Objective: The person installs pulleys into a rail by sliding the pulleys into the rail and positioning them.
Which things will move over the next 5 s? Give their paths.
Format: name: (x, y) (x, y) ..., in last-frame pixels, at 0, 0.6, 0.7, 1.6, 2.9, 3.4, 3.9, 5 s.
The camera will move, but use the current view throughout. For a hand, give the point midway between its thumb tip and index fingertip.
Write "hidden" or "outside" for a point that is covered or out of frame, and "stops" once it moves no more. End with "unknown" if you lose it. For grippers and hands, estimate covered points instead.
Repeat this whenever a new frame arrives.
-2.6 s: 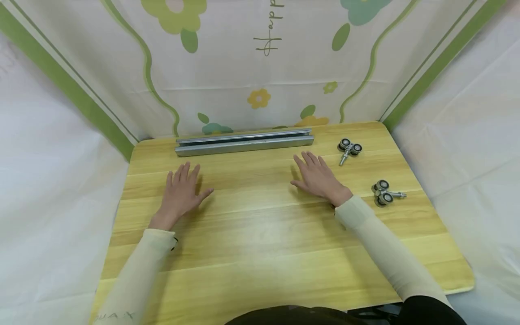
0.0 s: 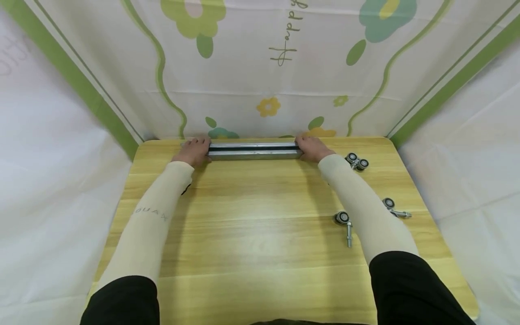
silver metal channel rail: (253, 151) (246, 163) (245, 166) (239, 197) (237, 202) stops
left hand: (208, 152) (199, 164) (197, 167) (189, 198) (189, 203) stops
right hand: (299, 150) (296, 162) (295, 167) (295, 198) (300, 201) (332, 196) (357, 215) (350, 237)

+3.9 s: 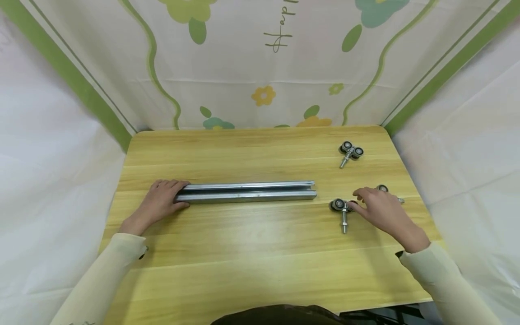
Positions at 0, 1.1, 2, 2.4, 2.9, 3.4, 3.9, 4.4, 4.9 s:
four-wheel metal pulley with bolt: (343, 210) (344, 210) (344, 209) (343, 206) (339, 200) (333, 201) (333, 201) (332, 201) (329, 196)
right hand: (353, 202) (347, 224) (352, 227) (354, 222) (352, 205) (342, 195) (341, 198) (340, 198) (336, 193)

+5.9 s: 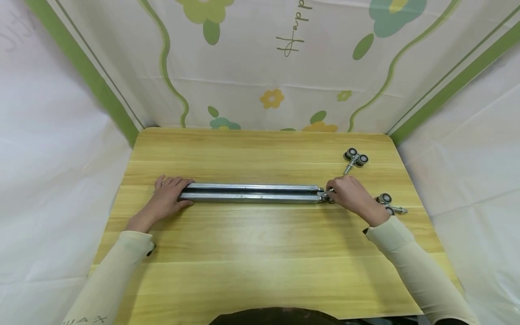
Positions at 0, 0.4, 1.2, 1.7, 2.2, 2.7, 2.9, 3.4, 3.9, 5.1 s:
four-wheel metal pulley with bolt: (325, 195) (321, 194) (312, 191) (303, 191) (290, 192) (280, 192) (277, 191) (268, 192) (258, 191) (242, 191)
right hand: (329, 193) (325, 192) (312, 192) (304, 192) (291, 193) (283, 193) (279, 192) (272, 193) (261, 192) (245, 191)

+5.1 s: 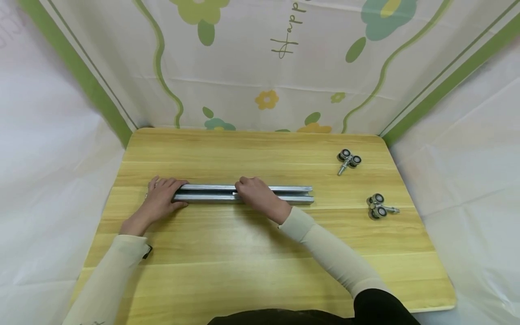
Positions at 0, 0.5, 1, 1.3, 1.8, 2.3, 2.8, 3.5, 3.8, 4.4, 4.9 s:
four-wheel metal pulley with bolt: (236, 192) (237, 191) (243, 190) (243, 190) (243, 190) (243, 189) (243, 190) (237, 190) (229, 190) (212, 190) (194, 189)
left hand: (185, 194) (185, 194) (192, 190) (205, 185) (239, 182) (249, 189) (246, 193) (237, 192) (229, 192) (210, 191) (194, 191)
right hand: (239, 192) (235, 191) (256, 192) (268, 194) (280, 195) stops

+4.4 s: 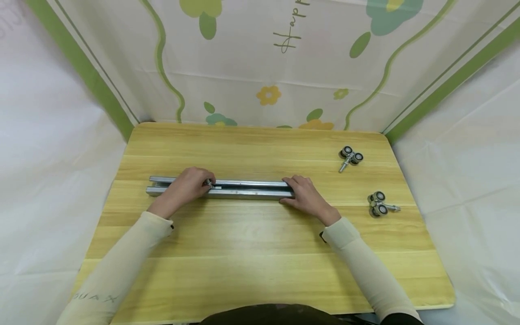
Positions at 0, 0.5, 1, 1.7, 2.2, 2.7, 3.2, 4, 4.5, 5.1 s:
four-wheel metal pulley with bolt: (212, 185) (195, 184) (183, 183) (168, 184) (162, 184) (157, 183) stops
left hand: (211, 186) (194, 186) (180, 185) (164, 184) (160, 184) (156, 184) (158, 184) (158, 180) (160, 183) (163, 185)
right hand: (281, 192) (281, 192) (281, 191) (281, 192) (282, 192) (282, 192) (282, 191) (295, 189) (334, 183) (389, 184)

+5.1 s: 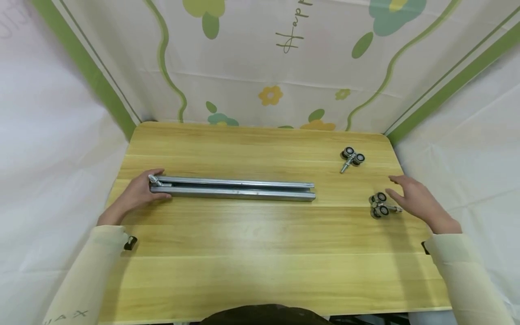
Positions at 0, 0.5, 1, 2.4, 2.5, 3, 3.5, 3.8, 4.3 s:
four-wheel metal pulley with bolt: (382, 205) (382, 205) (381, 206) (369, 201) (369, 201) (368, 201) (368, 201) (361, 198) (344, 196)
right hand: (390, 185) (398, 206) (391, 212) (377, 201) (376, 200) (374, 200) (373, 199) (367, 195) (349, 193)

